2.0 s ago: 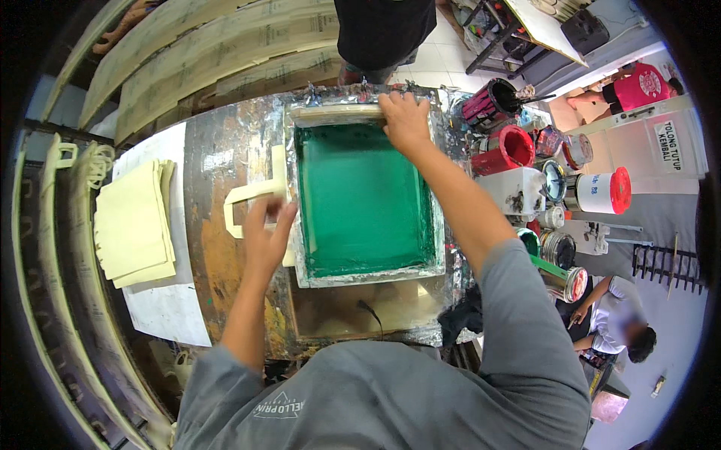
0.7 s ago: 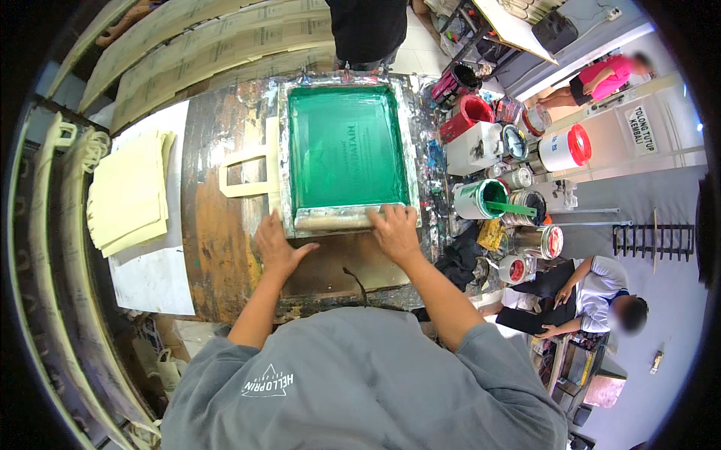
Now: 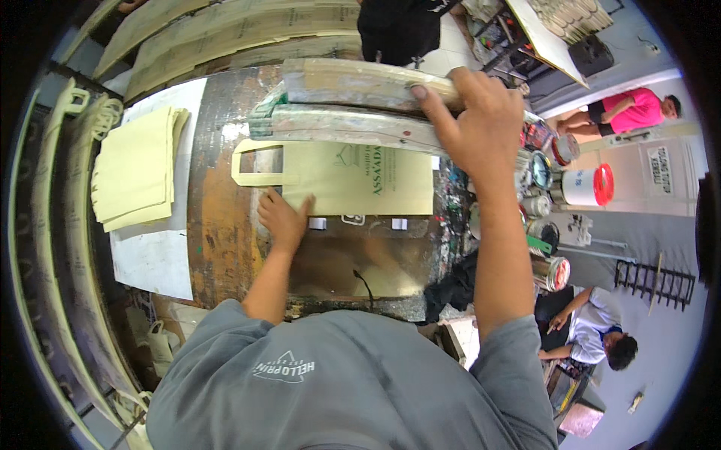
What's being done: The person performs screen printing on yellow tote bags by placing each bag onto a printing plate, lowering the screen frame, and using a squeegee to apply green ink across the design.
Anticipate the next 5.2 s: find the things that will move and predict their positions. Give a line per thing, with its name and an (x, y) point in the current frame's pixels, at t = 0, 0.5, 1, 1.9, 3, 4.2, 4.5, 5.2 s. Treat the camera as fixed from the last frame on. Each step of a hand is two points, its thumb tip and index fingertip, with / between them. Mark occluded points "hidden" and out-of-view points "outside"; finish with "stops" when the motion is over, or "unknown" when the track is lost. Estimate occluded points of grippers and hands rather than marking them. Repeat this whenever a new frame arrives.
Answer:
wooden squeegee: (377, 85) (380, 44) (372, 41) (422, 60) (393, 58) (392, 47) (385, 66) (382, 64)
screen printing frame with green ink: (366, 124) (381, 85) (372, 77) (393, 86) (386, 90) (388, 84) (380, 94) (368, 95)
yellow tote bag: (353, 178) (353, 148) (362, 141) (221, 101) (221, 101) hidden hidden hidden
yellow tote bag: hidden hidden hidden hidden (140, 150) (332, 163) (332, 163) (349, 162)
bunch of yellow tote bags: hidden hidden hidden hidden hidden (233, 154) (209, 160) (153, 186)
left hand: (307, 193)/(269, 182) (295, 165)/(278, 157) (314, 159)/(306, 158) (155, 207)/(153, 189) (157, 175)/(162, 157) (211, 205)/(190, 208) (168, 192)/(157, 188) (296, 182)/(289, 160)
right hand: (410, 94)/(453, 97) (433, 48)/(469, 61) (423, 48)/(462, 59) (462, 67)/(479, 70) (440, 67)/(472, 74) (447, 55)/(471, 53) (435, 76)/(466, 78) (425, 69)/(462, 80)

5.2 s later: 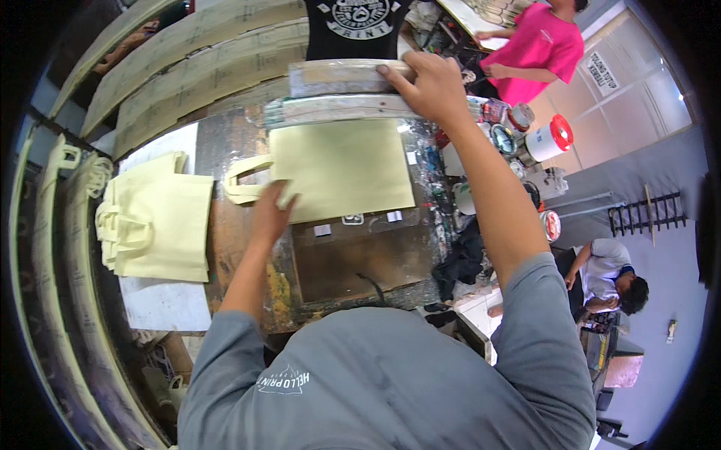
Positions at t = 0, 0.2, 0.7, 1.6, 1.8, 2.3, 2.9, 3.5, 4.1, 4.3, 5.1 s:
wooden squeegee: (351, 77) (348, 70) (349, 45) (337, 74) (342, 76) (350, 70) (360, 194) (343, 128) (331, 102) (338, 113) (345, 151)
screen printing frame with green ink: (344, 109) (345, 104) (346, 77) (338, 92) (340, 96) (343, 102) (352, 159) stops
yellow tote bag: (339, 169) (340, 168) (344, 175) (342, 174) (342, 175) (346, 172) (284, 179) stops
left hand: (295, 198)/(286, 180) (347, 180)/(344, 156) (341, 160)/(330, 127) (373, 219)/(373, 204) (372, 220)/(373, 205) (371, 193)/(353, 172) (281, 227)/(312, 225) (278, 238)/(312, 236) (330, 105)/(309, 96) (334, 118)/(312, 115) (344, 156)/(319, 153)
right hand: (383, 72)/(413, 75) (374, 64)/(404, 65) (377, 32)/(399, 42) (380, 50)/(410, 57) (381, 54)/(411, 61) (382, 68)/(409, 69) (387, 206)/(389, 181) (365, 135)/(363, 120) (354, 114)/(352, 96) (362, 124)/(360, 106) (372, 158)/(367, 141)

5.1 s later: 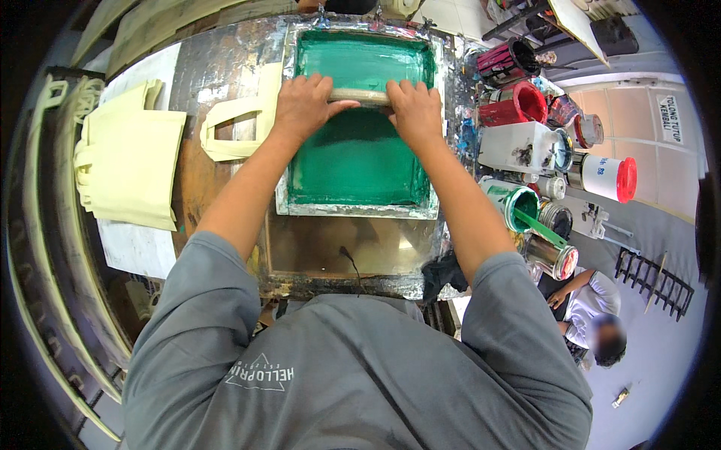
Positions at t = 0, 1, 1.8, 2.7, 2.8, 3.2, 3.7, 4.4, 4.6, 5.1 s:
wooden squeegee: (358, 98) (355, 189) (366, 14) (394, 3) outside outside (359, 128) (356, 125) (358, 72) (356, 36)
screen printing frame with green ink: (360, 124) (360, 124) (350, 60) (370, 47) (345, 36) (336, 47) (362, 109) (361, 115) stops
yellow tote bag: (266, 118) (266, 118) (349, 127) (155, 136) (155, 136) (155, 136) (155, 136) hidden hidden hidden
yellow tote bag: hidden hidden (381, 214) (381, 214) (344, 156) (352, 134) (260, 137) stops
left hand: (354, 104)/(321, 96) (295, 215)/(277, 182) (295, 165)/(266, 160) (286, 156)/(285, 116) (380, 214)/(376, 166) (391, 224)/(386, 179) (223, 198)/(290, 185) (253, 201)/(297, 197) (251, 202)/(300, 199) (355, 45)/(328, 17)
right hand: (392, 112)/(391, 91) (369, 209)/(386, 187) (415, 19)/(478, 32) (442, 12)/(492, 25) outside/(473, 5) outside/(479, 21) (403, 152)/(418, 119) (391, 143)/(389, 122) (386, 88)/(391, 70) (384, 55)/(388, 34)

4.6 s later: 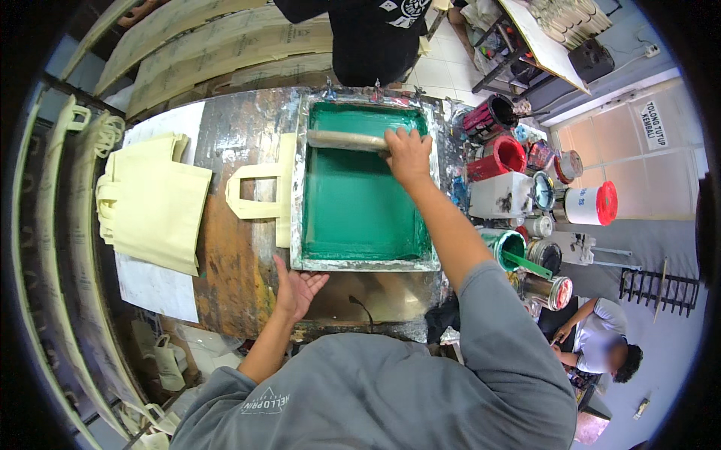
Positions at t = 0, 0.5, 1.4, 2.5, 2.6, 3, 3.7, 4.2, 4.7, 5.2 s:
wooden squeegee: (362, 142) (359, 110) (361, 229) (363, 114) (363, 109) (368, 88) (367, 101) (369, 93) (368, 172) (367, 233)
screen printing frame with green ink: (366, 183) (365, 183) (365, 183) (352, 152) (352, 148) (355, 125) (356, 137) (351, 130) (359, 171) (365, 184)
yellow tote bag: (284, 191) (284, 191) (284, 191) (367, 191) (366, 187) (351, 193) (167, 226) (196, 254) stops
yellow tote bag: hidden hidden hidden (386, 262) (386, 262) (386, 262) (386, 262) (360, 190) (286, 185) (286, 185)
left hand: (272, 255)/(313, 255) (359, 120)/(336, 94) (355, 238)/(330, 229) (311, 221)/(278, 215) (308, 223)/(279, 218) (284, 182)/(280, 179) (121, 183)/(101, 186) (397, 281)/(392, 234) (240, 231)/(296, 195) (277, 250)/(316, 246)
right hand: (386, 155)/(389, 139) (383, 125)/(385, 105) (389, 240)/(389, 223) (404, 128)/(445, 124) (404, 116)/(445, 114) (412, 98)/(451, 100) (416, 112)/(453, 106) (413, 88)/(460, 99) (403, 194)/(425, 161) (397, 249)/(397, 228)

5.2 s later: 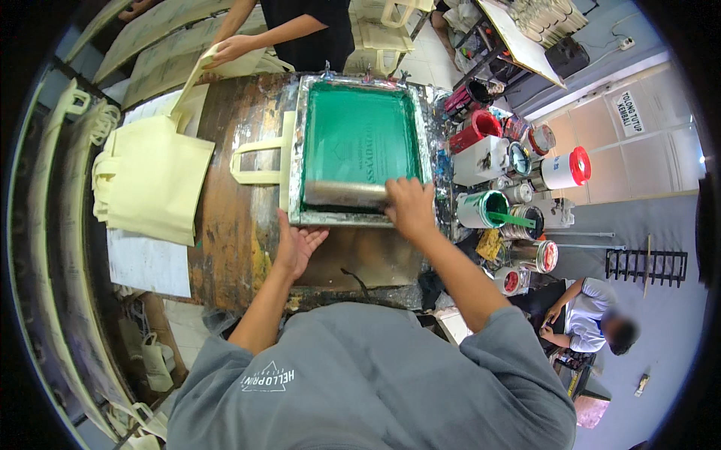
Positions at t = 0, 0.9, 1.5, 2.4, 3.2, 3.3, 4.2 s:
wooden squeegee: (360, 195) (354, 93) (356, 115) (355, 213) (370, 67) (374, 59) (394, 73)
screen printing frame with green ink: (359, 148) (361, 153) (361, 153) (361, 153) (355, 106) (360, 97) (374, 99)
yellow tote bag: (286, 161) (286, 161) (286, 161) (286, 161) (356, 167) (350, 165) (244, 126)
left hand: (277, 208)/(312, 211) (309, 182)/(291, 192) (353, 119)/(331, 114) (317, 232)/(287, 196) (309, 195)/(272, 181) (310, 196)/(274, 179) (169, 186)/(156, 184)
right hand: (389, 211)/(389, 188) (380, 99)/(375, 80) (380, 128)/(378, 110) (376, 230)/(378, 210) (403, 70)/(436, 77) (406, 58)/(440, 70) (433, 69)/(453, 69)

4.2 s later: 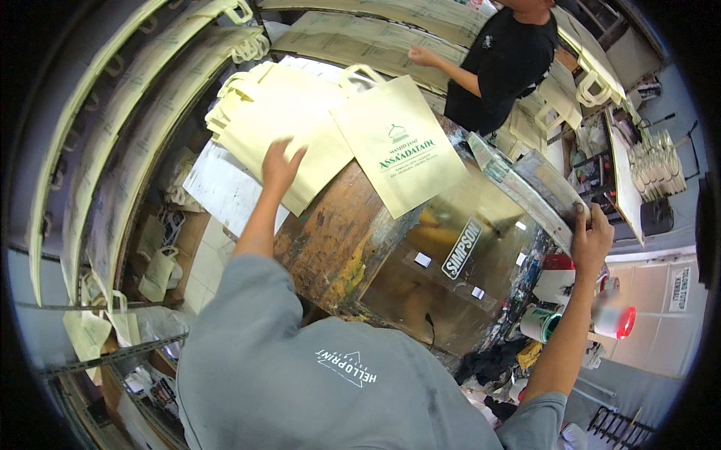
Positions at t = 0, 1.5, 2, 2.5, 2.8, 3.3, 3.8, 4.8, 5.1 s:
wooden squeegee: (552, 189) (546, 191) (551, 180) (549, 175) (552, 175) (554, 179) (554, 178) (523, 220) (475, 254)
screen printing frame with green ink: (522, 196) (516, 198) (517, 192) (514, 187) (518, 190) (516, 187) (515, 184) (508, 208) (480, 226)
bunch of yellow tote bags: (291, 133) (446, 205) (460, 227) (460, 229) (461, 229) (468, 232) (464, 229) (424, 198) (424, 198)
left hand: (304, 151)/(290, 139) (437, 227)/(438, 231) (457, 262)/(458, 266) (457, 271)/(456, 273) (459, 271)/(457, 275) (465, 285)/(461, 275) (457, 280)/(459, 273) (427, 198)/(462, 200) (398, 235)/(421, 251)
right hand: (581, 205)/(590, 209) (567, 206)/(578, 219) (573, 196)/(583, 211) (573, 191)/(583, 199) (577, 195)/(587, 196) (574, 194)/(586, 201) (579, 190)/(582, 204) (532, 240)/(551, 233) (489, 276)/(502, 264)

